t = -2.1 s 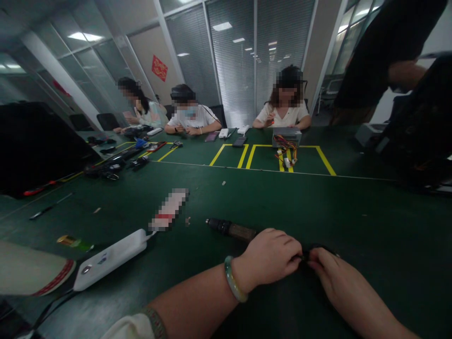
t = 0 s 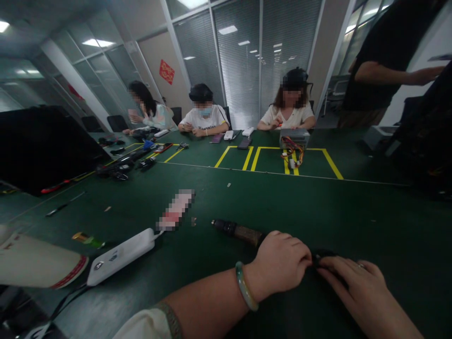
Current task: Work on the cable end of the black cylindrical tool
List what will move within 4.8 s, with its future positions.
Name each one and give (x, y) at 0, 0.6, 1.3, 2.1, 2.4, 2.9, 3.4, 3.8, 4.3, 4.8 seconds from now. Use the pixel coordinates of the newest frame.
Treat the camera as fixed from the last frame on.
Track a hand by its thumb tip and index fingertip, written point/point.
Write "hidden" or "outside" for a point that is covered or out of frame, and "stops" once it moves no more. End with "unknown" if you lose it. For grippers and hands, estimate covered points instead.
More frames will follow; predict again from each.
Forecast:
right hand: (322, 273)/(319, 265) (324, 268)/(322, 271) (317, 264)/(315, 269) (317, 265)/(315, 268) (317, 264)/(315, 266) (318, 265)/(316, 268) (313, 263)/(313, 266) stops

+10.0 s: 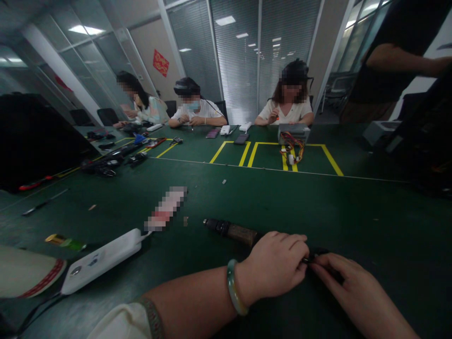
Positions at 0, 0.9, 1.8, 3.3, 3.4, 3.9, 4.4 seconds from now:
right hand: (313, 267)/(313, 271) (313, 267)/(313, 269) (313, 266)/(314, 271) (316, 275)/(314, 266) (317, 275)/(314, 266) (316, 271)/(313, 268) (316, 270)/(313, 268)

